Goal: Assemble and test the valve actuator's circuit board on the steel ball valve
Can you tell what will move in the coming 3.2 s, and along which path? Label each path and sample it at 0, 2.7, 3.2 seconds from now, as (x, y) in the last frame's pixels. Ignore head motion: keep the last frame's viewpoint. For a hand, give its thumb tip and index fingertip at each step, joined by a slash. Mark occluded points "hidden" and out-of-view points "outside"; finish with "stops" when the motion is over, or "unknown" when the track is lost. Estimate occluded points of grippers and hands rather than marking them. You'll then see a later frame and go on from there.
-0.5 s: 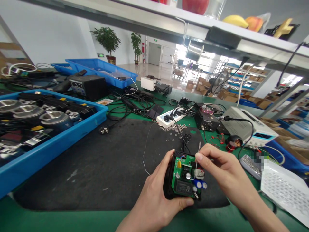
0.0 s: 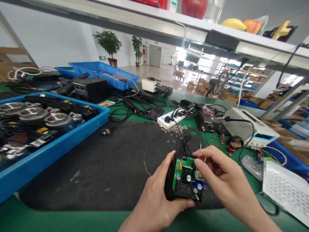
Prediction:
left hand: (189, 202)/(172, 152) (193, 197)/(176, 155) (195, 203)/(176, 158)
right hand: (198, 161)/(195, 160) outside (223, 206)/(221, 199)

